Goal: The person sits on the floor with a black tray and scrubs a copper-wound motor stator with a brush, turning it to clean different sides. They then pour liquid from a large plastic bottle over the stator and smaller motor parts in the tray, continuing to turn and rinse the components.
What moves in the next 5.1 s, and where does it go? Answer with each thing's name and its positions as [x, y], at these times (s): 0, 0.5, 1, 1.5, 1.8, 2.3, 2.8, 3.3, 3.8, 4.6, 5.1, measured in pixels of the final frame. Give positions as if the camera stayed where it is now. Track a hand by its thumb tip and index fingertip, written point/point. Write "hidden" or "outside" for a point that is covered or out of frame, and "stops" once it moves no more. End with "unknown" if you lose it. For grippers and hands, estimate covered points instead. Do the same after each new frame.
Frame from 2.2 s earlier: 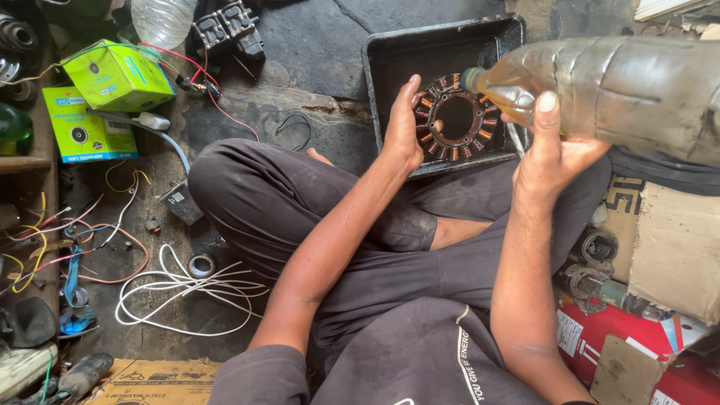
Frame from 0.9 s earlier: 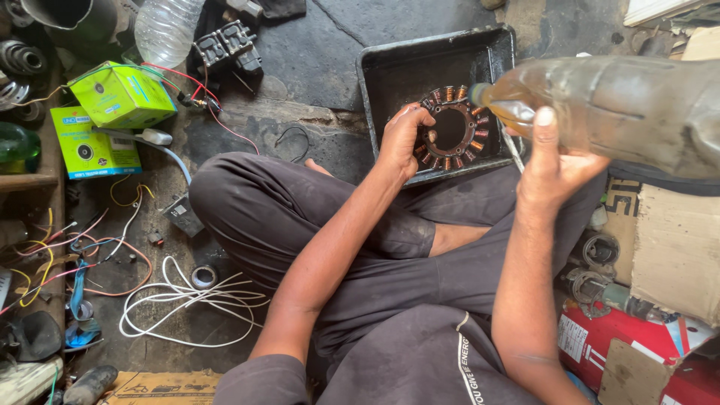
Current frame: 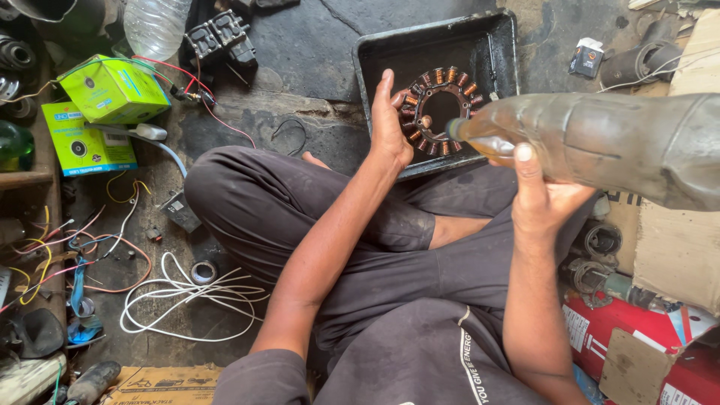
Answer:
copper-wound motor stator: [442, 111] [442, 110] [441, 110] [437, 106] [435, 103] [441, 106] [427, 105] [423, 104] [454, 93] [467, 95] [466, 95]
large plastic bottle of amber liquid: [602, 142] [586, 131] [585, 139] [595, 154] [605, 142] [617, 110] [604, 109] [608, 112] [624, 98] [626, 87] [637, 97]
left hand: [385, 72]/[417, 93] [380, 73]/[420, 88] [378, 73]/[419, 89] [381, 72]/[415, 86] [422, 87]/[421, 80] [427, 112]/[450, 107] [436, 114]/[443, 101] [436, 109]/[427, 87] [419, 81]/[442, 75] [420, 79]/[453, 76] [430, 82]/[453, 74]
right hand: [525, 149]/[567, 121] [508, 140]/[550, 108] [510, 147]/[555, 117] [521, 158]/[562, 131] [544, 148]/[594, 121] [574, 119]/[624, 94] [550, 117]/[596, 97] [547, 118]/[591, 96] [569, 103]/[634, 82] [565, 92]/[626, 72] [584, 101]/[652, 88]

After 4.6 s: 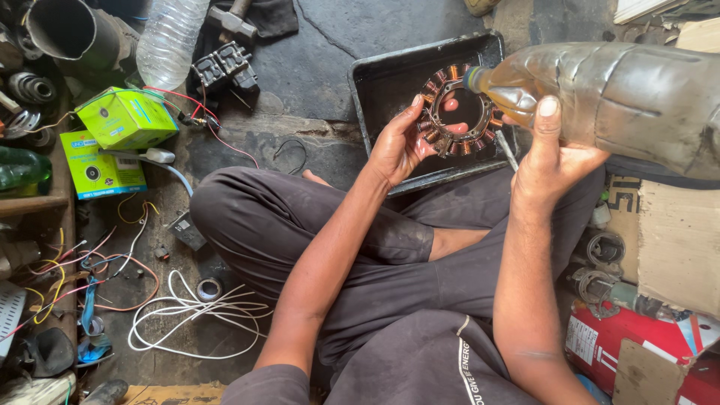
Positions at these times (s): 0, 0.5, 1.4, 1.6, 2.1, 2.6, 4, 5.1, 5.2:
copper-wound motor stator: [460, 110] [459, 110] [454, 107] [454, 108] [454, 108] [450, 106] [451, 114] [457, 129] [457, 129]
large plastic bottle of amber liquid: [610, 98] [624, 106] [609, 133] [601, 133] [596, 129] [592, 136] [597, 132] [596, 115] [594, 118]
left hand: [414, 96]/[446, 93] [423, 99]/[446, 91] [411, 97]/[438, 89] [409, 96]/[435, 92] [410, 96]/[432, 93] [406, 93]/[434, 88] [416, 98]/[437, 103] [399, 92]/[450, 114] [401, 91]/[449, 116]
right hand: [551, 104]/[610, 83] [572, 112]/[638, 97] [552, 144]/[605, 122] [543, 144]/[589, 117] [542, 141]/[585, 113] [536, 148]/[576, 118] [546, 141]/[608, 109] [538, 125]/[595, 91] [535, 128]/[587, 92]

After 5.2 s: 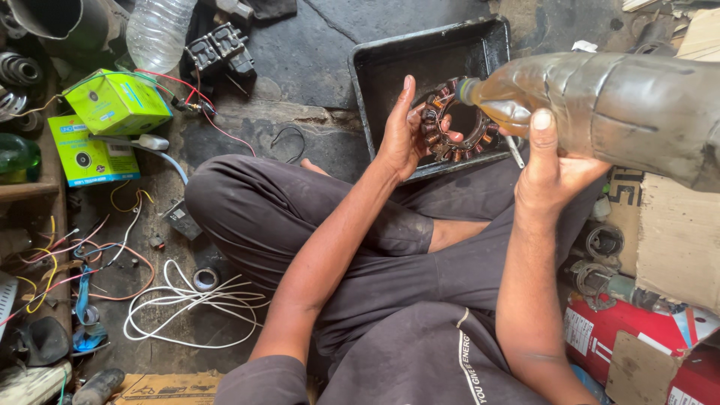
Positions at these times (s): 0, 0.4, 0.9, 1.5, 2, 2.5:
large plastic bottle of amber liquid: [602, 109] [609, 100] [611, 99] [608, 117] [615, 116] [626, 114]
left hand: [403, 79]/[451, 105] [404, 80]/[453, 105] [408, 81]/[453, 103] [419, 85]/[456, 100] [438, 95]/[457, 106] [451, 109]/[463, 104]
right hand: [541, 119]/[595, 82] [553, 114]/[611, 89] [560, 110]/[621, 85] [556, 130]/[623, 105] [571, 128]/[629, 99] [582, 122]/[642, 99]

